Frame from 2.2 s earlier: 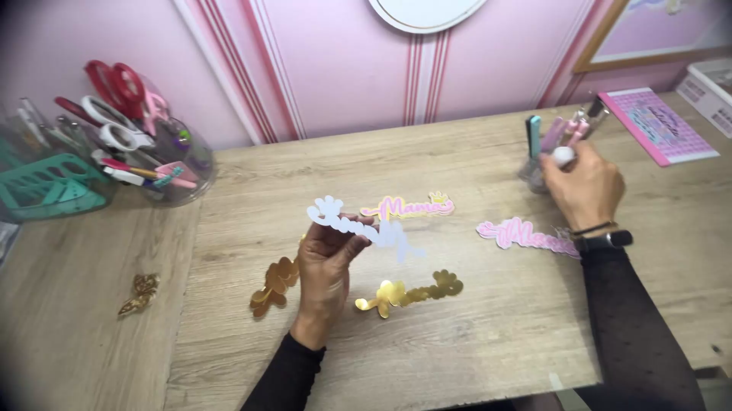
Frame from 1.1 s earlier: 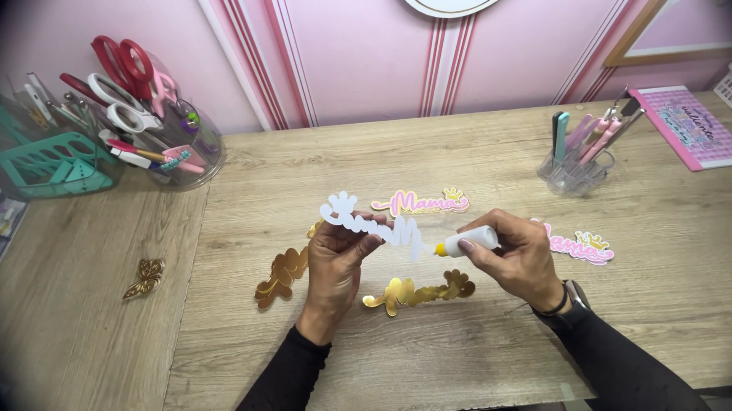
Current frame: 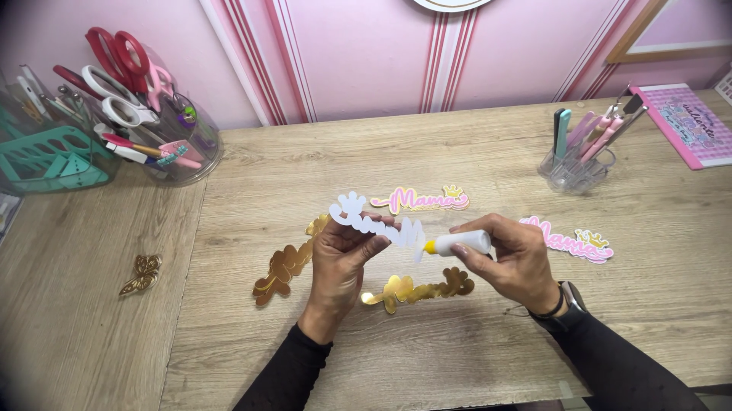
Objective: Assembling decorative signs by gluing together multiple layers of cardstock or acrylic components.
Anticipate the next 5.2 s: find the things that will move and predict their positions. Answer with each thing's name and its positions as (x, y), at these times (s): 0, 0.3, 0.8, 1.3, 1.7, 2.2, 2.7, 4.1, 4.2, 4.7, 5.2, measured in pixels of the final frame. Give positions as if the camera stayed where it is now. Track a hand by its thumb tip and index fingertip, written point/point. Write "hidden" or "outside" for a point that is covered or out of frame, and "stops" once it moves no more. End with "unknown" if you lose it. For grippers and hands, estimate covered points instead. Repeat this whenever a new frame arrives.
white glue bottle with yellow tip: (460, 243) (455, 251) (461, 232) (459, 234) (450, 251) (447, 251) (443, 243) (436, 212) (432, 220) (428, 229) (416, 222)
pink Mama cutout with white back: (379, 227) (380, 227) (389, 234) (395, 237) (400, 241) (402, 244) (402, 244) (408, 246) stops
left hand: (390, 236)/(377, 216) (391, 237)/(378, 217) (400, 246)/(389, 223) (408, 251)/(396, 228) (411, 254)/(401, 228) (415, 262)/(405, 233) (414, 264)/(404, 237) (420, 265)/(412, 237) stops
right hand: (457, 246)/(456, 236) (451, 256)/(452, 242) (461, 235)/(462, 223) (457, 238)/(458, 223) (448, 258)/(449, 242) (443, 259)/(445, 242) (436, 250)/(436, 235) (427, 219)/(431, 207) (426, 227)/(429, 216) (418, 236)/(421, 224) (400, 228)/(404, 216)

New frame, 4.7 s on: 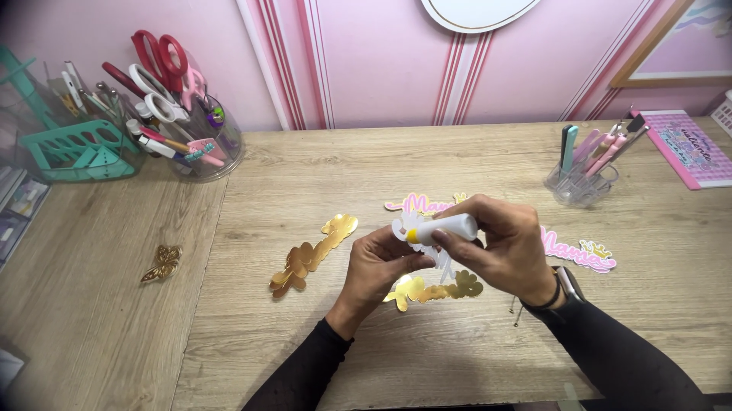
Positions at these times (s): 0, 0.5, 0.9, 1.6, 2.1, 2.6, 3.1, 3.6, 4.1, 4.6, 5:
white glue bottle with yellow tip: (445, 229) (435, 222) (446, 232) (611, 168) (586, 173) (573, 186) stops
pink Mama cutout with white back: (423, 249) (422, 244) (424, 250) (413, 243) (415, 245) (444, 254) (445, 258) (446, 310) (435, 322) stops
left hand: (434, 263)/(427, 234) (431, 262)/(424, 234) (432, 263)/(426, 236) (414, 255)/(407, 232) (412, 255)/(405, 234) (433, 253)/(442, 246) (438, 260)/(441, 247) (437, 387)/(410, 331) (423, 388)/(400, 343) (420, 388)/(398, 342) (422, 391)/(395, 350)
right hand: (438, 233)/(441, 222) (423, 224)/(426, 213) (435, 234)/(439, 220) (604, 158)/(616, 169) (574, 171)/(611, 158) (455, 267)/(453, 251) (442, 260)/(446, 253) (477, 318)/(472, 300) (463, 332)/(461, 316) (457, 334)/(455, 318) (457, 332)/(455, 318)

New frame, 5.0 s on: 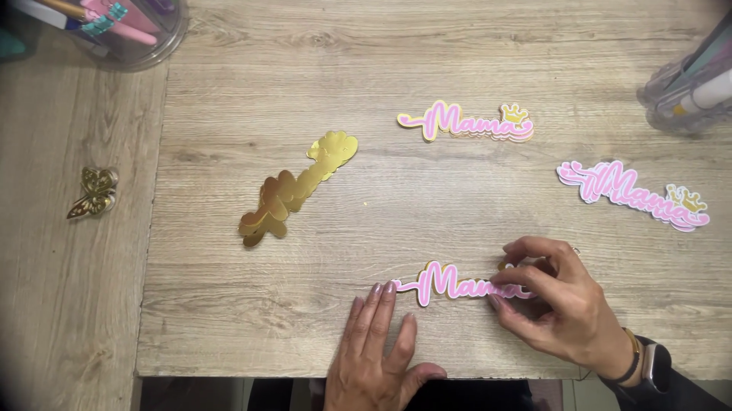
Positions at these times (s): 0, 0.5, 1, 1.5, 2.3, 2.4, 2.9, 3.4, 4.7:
left hand: (447, 379)/(413, 317) (446, 370)/(420, 300) (445, 369)/(420, 301) (445, 370)/(421, 303) (448, 368)/(426, 301) (448, 367)/(427, 302) (446, 362)/(425, 304) (438, 355)/(424, 304) (446, 359)/(425, 309)
right hand: (495, 297)/(495, 280) (493, 295)/(494, 280) (493, 298)/(493, 281) (538, 307)/(543, 274) (519, 325)/(521, 286) (522, 326)/(526, 288) (456, 378)/(464, 311) (425, 394)/(443, 280) (447, 410)/(475, 288)

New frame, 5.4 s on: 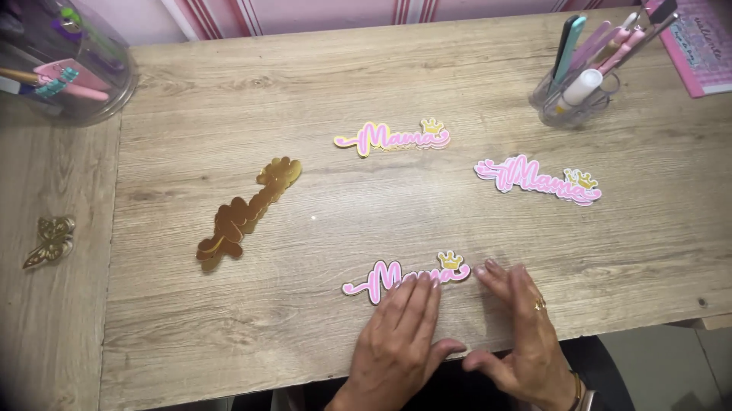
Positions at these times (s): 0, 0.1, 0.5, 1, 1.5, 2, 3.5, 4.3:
left hand: (467, 342)/(438, 283) (472, 336)/(445, 277) (472, 334)/(444, 278) (470, 336)/(447, 279) (468, 332)/(446, 279) (460, 331)/(447, 283) (461, 332)/(452, 278) (426, 355)/(390, 291)
right hand: (462, 365)/(514, 272) (455, 369)/(491, 277) (459, 369)/(490, 274) (463, 369)/(498, 273) (461, 360)/(486, 265) (450, 357)/(467, 262) (456, 356)/(481, 269) (439, 389)/(447, 282)

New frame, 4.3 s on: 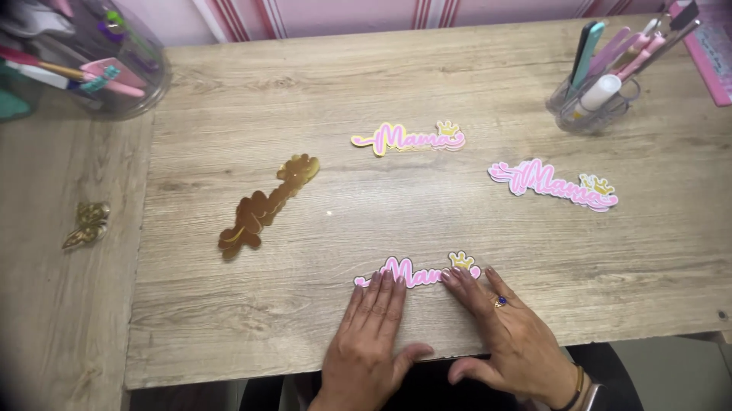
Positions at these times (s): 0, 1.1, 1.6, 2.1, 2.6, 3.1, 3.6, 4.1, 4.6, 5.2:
pink Mama cutout with white back: (417, 275) (427, 300) (425, 340) (452, 281) (422, 221) (411, 231) (413, 241) (415, 240) stops
gold backing cutout: (417, 275) (427, 299) (425, 338) (451, 278) (421, 219) (411, 229) (412, 239) (415, 238) stops
left hand: (434, 348)/(402, 284) (408, 326)/(391, 282) (411, 374)/(398, 328) (427, 300)/(406, 251) (438, 171)/(432, 162) (424, 180)/(417, 182) (417, 190)/(388, 156) (414, 183)/(376, 147) (420, 193)/(385, 150) (422, 194)/(388, 154)
right hand: (446, 382)/(458, 277) (467, 329)/(504, 256) (492, 374)/(515, 355) (497, 304)/(481, 286) (426, 193)/(434, 121) (412, 214)/(418, 137) (408, 228)/(410, 138) (410, 229)/(413, 138) (437, 190)/(449, 111) (425, 211)/(445, 111)

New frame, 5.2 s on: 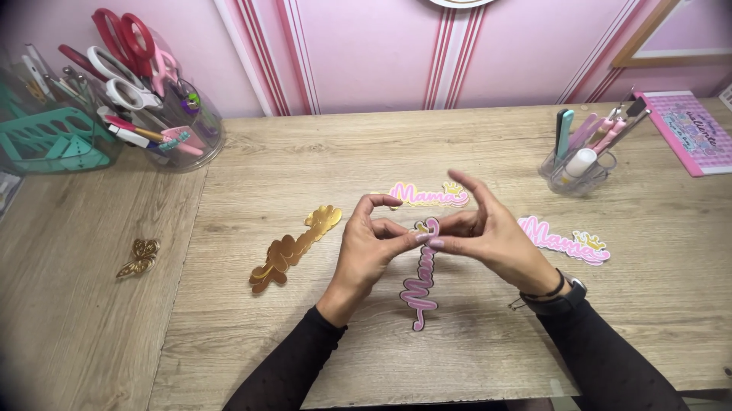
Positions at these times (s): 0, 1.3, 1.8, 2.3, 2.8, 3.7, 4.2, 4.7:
pink Mama cutout with white back: (423, 273) (438, 234) (442, 221) (445, 218) (437, 212) (436, 201) (431, 199) (444, 211)
gold backing cutout: (423, 273) (438, 234) (442, 221) (445, 218) (437, 212) (436, 201) (431, 199) (444, 211)
left hand: (429, 237)/(400, 205) (441, 262)/(418, 206) (431, 250)/(408, 205) (436, 251)/(412, 206) (430, 243)/(403, 202) (420, 229)/(390, 204) (416, 225)/(385, 202) (425, 236)/(399, 203)
right hand: (431, 251)/(448, 172) (439, 222)/(463, 161) (435, 229)/(466, 162) (424, 240)/(450, 171) (430, 233)/(458, 168) (417, 244)/(449, 172) (426, 248)/(445, 178) (436, 222)/(461, 164)

